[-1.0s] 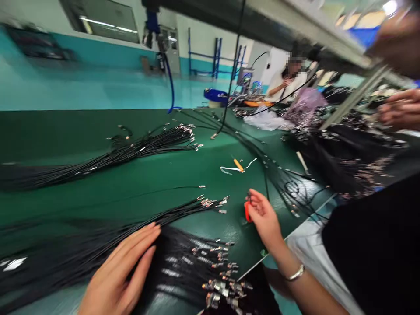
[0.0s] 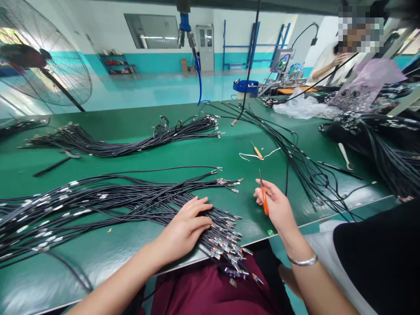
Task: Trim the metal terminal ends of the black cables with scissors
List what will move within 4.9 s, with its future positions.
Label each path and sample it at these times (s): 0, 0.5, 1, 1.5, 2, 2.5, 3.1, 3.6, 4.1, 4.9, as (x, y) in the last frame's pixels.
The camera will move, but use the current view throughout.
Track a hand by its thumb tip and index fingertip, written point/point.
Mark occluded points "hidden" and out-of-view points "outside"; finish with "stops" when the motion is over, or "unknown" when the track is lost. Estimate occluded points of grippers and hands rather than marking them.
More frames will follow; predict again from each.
orange-handled scissors: (264, 196) (264, 201) (262, 202) (265, 201) (248, 221) (250, 236) (219, 177) (211, 176) (215, 177) (233, 192)
black cable with metal terminal: hidden hidden (208, 173) (210, 182) (214, 219) (220, 229) (196, 187) (189, 184) (194, 186) (204, 202)
left hand: (206, 224)/(213, 228) (187, 186)/(191, 185) (210, 174)/(208, 176) (209, 184)/(213, 182) (207, 228)/(214, 220) (223, 228)/(226, 233) (202, 194)/(202, 186) (197, 187)/(200, 188) (198, 192)/(197, 184) (201, 216)/(201, 214)
right hand: (256, 190)/(256, 182) (252, 195)/(254, 185) (251, 194)/(252, 187) (251, 194)/(256, 187) (230, 216)/(233, 206) (231, 230)/(233, 217) (202, 178)/(203, 168) (194, 179)/(197, 169) (198, 178)/(200, 169) (215, 191)/(218, 181)

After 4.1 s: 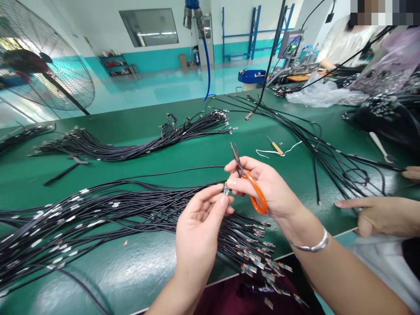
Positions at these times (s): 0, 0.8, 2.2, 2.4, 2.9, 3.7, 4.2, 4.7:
orange-handled scissors: (248, 180) (273, 199) (286, 271) (285, 271) (287, 269) (286, 272) (294, 281) (288, 288)
black cable with metal terminal: (222, 192) (236, 211) (241, 249) (240, 248) (242, 251) (249, 251) (242, 254) (238, 257)
left hand: (227, 199)/(224, 189) (234, 229)/(234, 225) (251, 254)/(252, 256) (251, 254)/(252, 257) (248, 253)/(251, 255) (253, 253)/(257, 255) (249, 259)/(252, 261) (246, 264)/(253, 274)
right hand: (227, 182)/(228, 171) (250, 197)/(251, 184) (270, 273)/(269, 261) (270, 274)/(266, 262) (267, 266)/(267, 258) (265, 264)/(269, 260) (270, 282)/(268, 268) (266, 294)/(269, 284)

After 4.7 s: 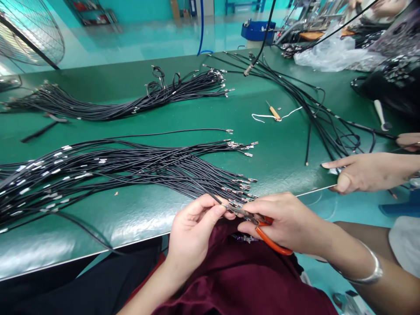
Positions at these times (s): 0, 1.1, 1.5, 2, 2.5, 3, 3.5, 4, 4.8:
orange-handled scissors: (260, 223) (258, 224) (272, 214) (263, 221) (263, 223) (264, 225) (262, 223) (276, 202) (292, 198)
black cable with metal terminal: (217, 199) (214, 200) (219, 195) (218, 196) (217, 197) (218, 198) (217, 197) (223, 190) (232, 185)
left hand: (224, 205)/(229, 211) (223, 206)/(226, 210) (227, 201)/(227, 202) (225, 201)/(226, 203) (223, 204)/(225, 204) (225, 203)/(228, 204) (224, 203)/(226, 205) (228, 195)/(229, 199) (237, 187)/(240, 188)
right hand: (240, 227)/(244, 222) (239, 220)/(251, 229) (244, 210)/(247, 213) (241, 223)/(253, 226) (242, 222)/(262, 226) (241, 227)/(252, 232) (242, 220)/(261, 226) (244, 203)/(248, 202) (263, 192)/(253, 196)

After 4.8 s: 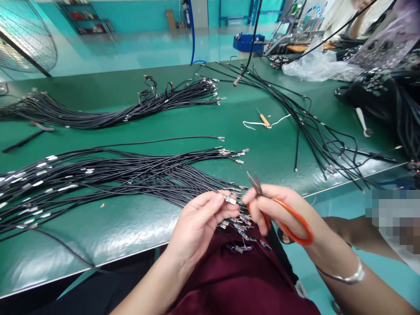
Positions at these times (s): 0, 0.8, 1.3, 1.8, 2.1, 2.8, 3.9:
orange-handled scissors: (279, 208) (266, 228) (264, 227) stops
right hand: (250, 203)/(242, 206) (238, 229)/(237, 245) (234, 227)/(235, 243) (237, 227)/(238, 243) (239, 229)/(240, 243) (234, 228)/(240, 242) (234, 230)/(244, 244)

